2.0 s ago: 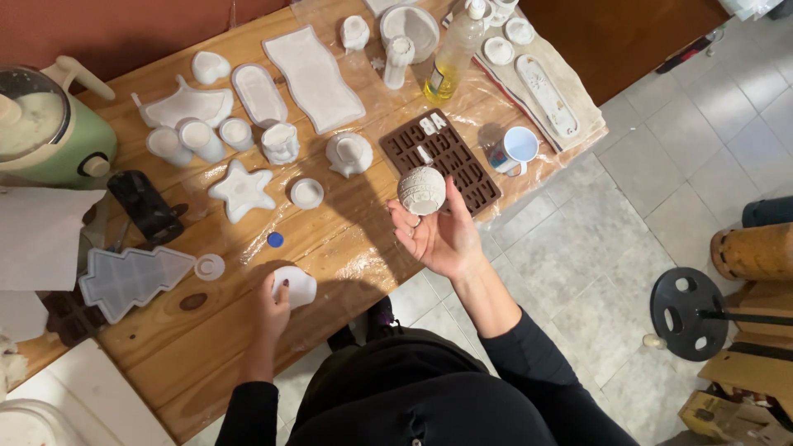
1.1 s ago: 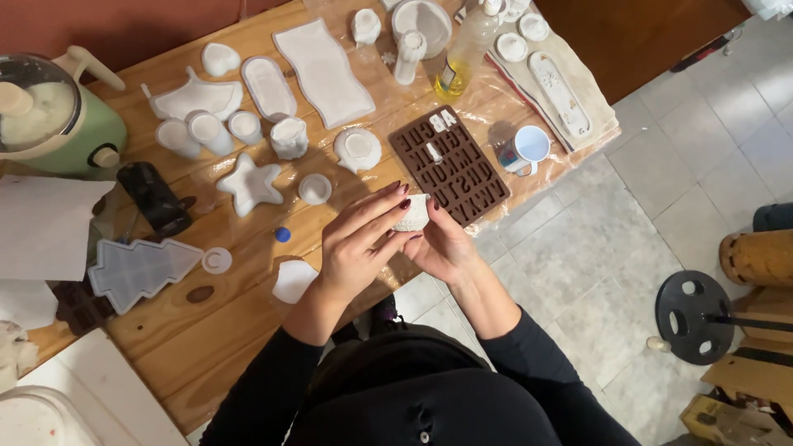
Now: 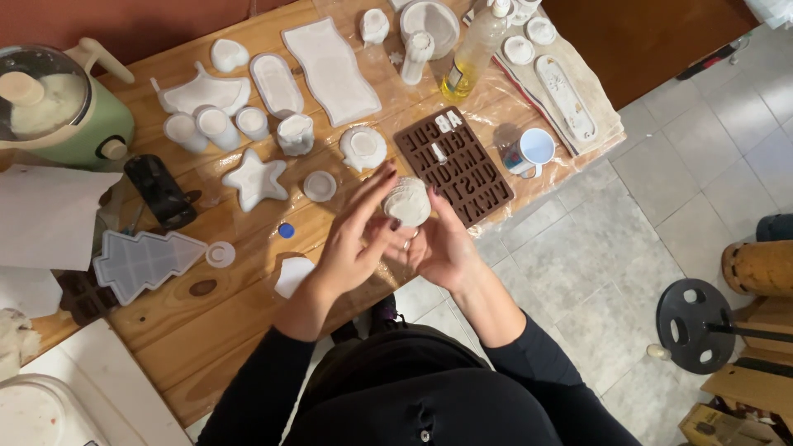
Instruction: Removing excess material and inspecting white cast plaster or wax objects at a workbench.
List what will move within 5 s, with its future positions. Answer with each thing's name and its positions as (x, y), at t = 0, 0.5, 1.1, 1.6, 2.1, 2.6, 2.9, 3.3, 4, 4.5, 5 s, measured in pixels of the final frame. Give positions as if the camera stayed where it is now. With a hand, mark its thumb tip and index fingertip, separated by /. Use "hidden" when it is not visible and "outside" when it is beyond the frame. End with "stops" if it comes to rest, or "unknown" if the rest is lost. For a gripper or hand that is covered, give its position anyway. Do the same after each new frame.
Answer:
white textured cast jar base: (408, 203) (405, 216) (395, 213) (398, 215) (389, 209) (401, 206) (407, 203) (407, 209) (400, 205) (394, 200) (394, 200)
left hand: (397, 227)/(397, 177) (373, 200)/(407, 180) (369, 212)/(387, 174) (384, 231)/(395, 182) (354, 199)/(407, 194) (365, 208)/(400, 197) (381, 220)/(395, 199) (399, 236)/(380, 194) (316, 253)/(303, 231) (305, 226)/(307, 220) (322, 203)/(298, 167)
right hand: (435, 187)/(386, 202) (387, 242)/(421, 213) (400, 240)/(433, 216) (405, 238)/(429, 205) (418, 229)/(418, 200) (403, 234)/(419, 186) (410, 232)/(426, 184) (411, 242)/(418, 189) (393, 221)/(407, 185) (429, 263)/(432, 244) (408, 259)/(405, 254)

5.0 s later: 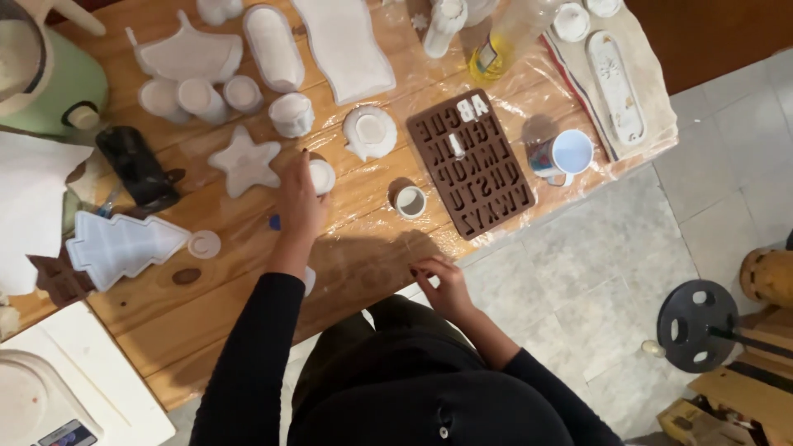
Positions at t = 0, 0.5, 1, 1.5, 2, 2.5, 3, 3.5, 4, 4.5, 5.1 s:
round translucent silicone lid mold: (320, 176) (367, 247) (370, 251) (363, 259) (360, 260) (358, 260) (358, 258) (358, 259) (358, 256) (354, 261) (352, 262)
white textured cast lid with loop: (318, 175) (367, 247) (370, 251) (362, 261) (360, 262) (358, 259) (358, 259) (358, 258) (356, 258) (353, 261) (350, 262)
left hand: (330, 193)/(306, 152) (369, 270)/(361, 228) (350, 258)/(351, 244) (333, 262)/(337, 255) (329, 256)/(328, 255) (349, 266)/(341, 237) (329, 258)/(339, 247) (350, 264)/(347, 242) (327, 247)/(344, 256) (326, 252)/(326, 229) (328, 252)/(337, 247)
right hand: (416, 272)/(414, 267) (390, 257)/(380, 246) (394, 261)/(389, 251) (391, 269)/(387, 261) (392, 271)/(388, 266) (378, 273)/(383, 250) (383, 269)/(384, 248) (371, 271)/(380, 238) (374, 274)/(381, 236) (371, 277)/(373, 249) (377, 275)/(371, 250)

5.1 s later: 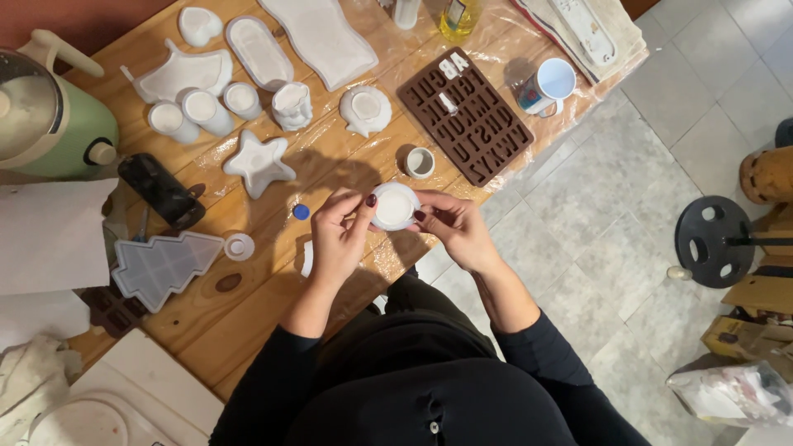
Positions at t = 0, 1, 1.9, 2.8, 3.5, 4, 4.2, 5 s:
white textured cast lid with loop: (393, 207) (396, 208) (393, 212) (394, 224) (397, 209) (402, 206) (408, 213) (397, 209)
left hand: (372, 200)/(378, 196) (370, 201)/(375, 209) (376, 199)/(372, 204) (373, 203)/(376, 211) (366, 206)/(373, 200) (371, 208)/(376, 184) (375, 218)/(383, 191) (364, 211)/(377, 200)
right hand: (419, 214)/(408, 195) (415, 211)/(409, 197) (412, 211)/(413, 189) (419, 211)/(413, 210) (424, 196)/(418, 186) (428, 190)/(430, 183) (433, 187)/(437, 181) (423, 190)/(427, 182)

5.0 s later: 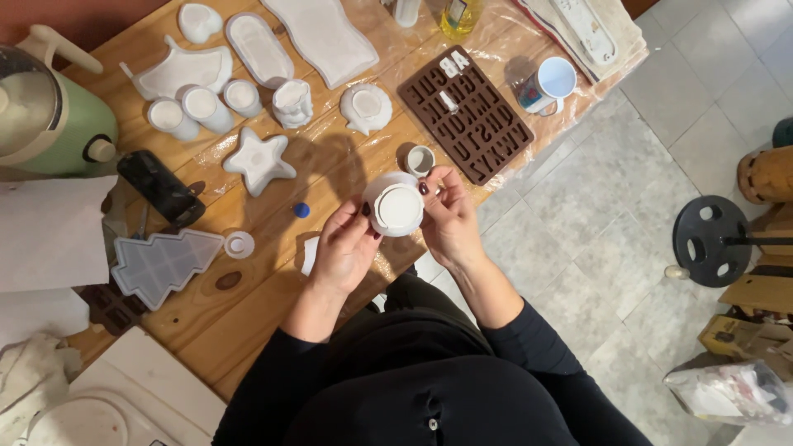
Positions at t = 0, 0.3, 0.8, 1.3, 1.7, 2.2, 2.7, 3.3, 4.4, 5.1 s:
round translucent silicone lid mold: (394, 203) (391, 202) (389, 208) (388, 219) (393, 205) (397, 198) (387, 201) (361, 190) (313, 189) (313, 189)
white textured cast lid with loop: (398, 207) (397, 202) (404, 216) (396, 237) (394, 231) (391, 225) (389, 219) hidden (390, 212) (423, 247)
left hand: (365, 209)/(378, 198) (360, 204)/(372, 193) (366, 214)/(376, 199) (364, 227)/(379, 218) (371, 230)/(389, 221) (370, 218)/(382, 204) (361, 211)/(376, 198) (340, 195)/(347, 182) (376, 232)/(366, 186) (420, 259)/(412, 238)
right hand: (425, 188)/(428, 180) (425, 194)/(419, 180) (420, 197)/(409, 191) (406, 206)/(396, 207) (398, 193)/(389, 187) (409, 186)/(406, 177) (400, 190)/(396, 186) (380, 197)/(381, 187) (408, 206)/(390, 207) (430, 229)/(408, 223)

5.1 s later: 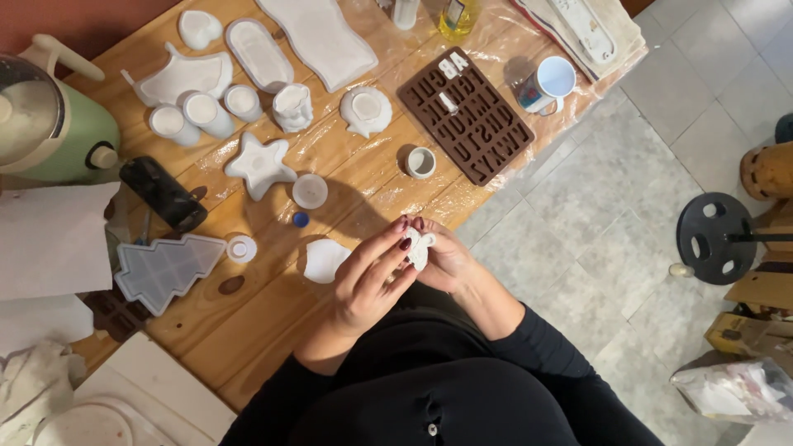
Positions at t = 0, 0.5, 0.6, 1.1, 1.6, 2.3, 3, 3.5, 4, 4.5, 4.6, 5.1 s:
white textured cast lid with loop: (419, 248) (397, 220) (404, 225) (411, 235) (408, 237) (407, 240) (428, 236) (431, 249) (434, 243) (416, 234) (417, 225) (414, 152)
left hand: (415, 259)/(406, 238) (371, 226)/(398, 206) (376, 219)/(413, 214) (381, 232)/(413, 221) (389, 247)/(401, 217) (392, 254)/(398, 216) (405, 256)/(405, 245) (410, 278)/(416, 266) (393, 252)/(404, 235) (402, 248)/(401, 240) (403, 241)/(403, 232) (408, 244)/(403, 226)
right hand: (426, 230)/(404, 225) (439, 235)/(440, 209) (425, 253)/(431, 210) (427, 254)/(425, 224) (414, 267)/(428, 235) (420, 279)/(430, 235) (448, 224)/(414, 209) (460, 227)/(413, 210) (459, 263)/(450, 214) (414, 256)/(422, 222) (418, 242)/(426, 209) (416, 167)/(423, 141)

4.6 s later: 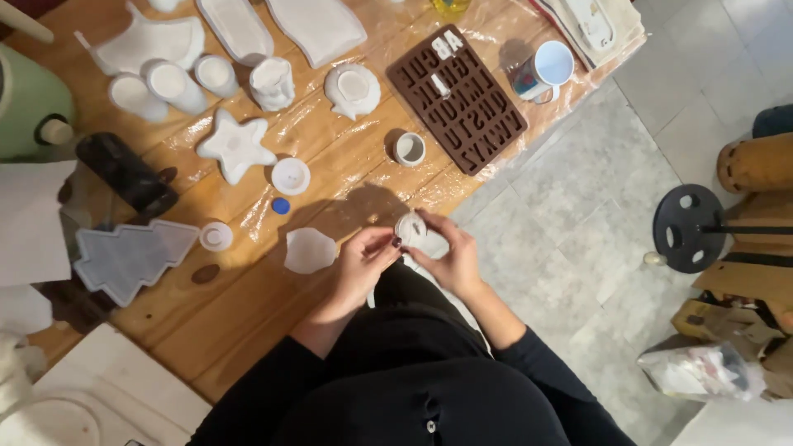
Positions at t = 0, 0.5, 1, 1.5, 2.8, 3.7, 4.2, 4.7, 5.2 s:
white textured cast jar base: (409, 149) (409, 149) (403, 173) (413, 234) (417, 266) (419, 254) (401, 285) (399, 265) (404, 264)
white textured cast lid with loop: (410, 229) (409, 150) (413, 160) (435, 221) (440, 252) (431, 230) (413, 263) (420, 258) (422, 248)
left hand: (394, 245)/(395, 235) (399, 247)/(395, 227) (392, 209)/(380, 175) (397, 257)/(403, 216) (422, 282)/(385, 235) (437, 296)/(401, 230) (365, 324)/(405, 212) (415, 314)/(409, 199) (397, 302)/(399, 212)
right hand: (410, 248)/(420, 213) (410, 165)/(419, 139) (421, 178)/(421, 137) (464, 224)/(450, 203) (445, 331)/(453, 232) (421, 313)/(459, 203) (399, 316)/(450, 269) (463, 280)/(469, 237) (457, 248)/(457, 232)

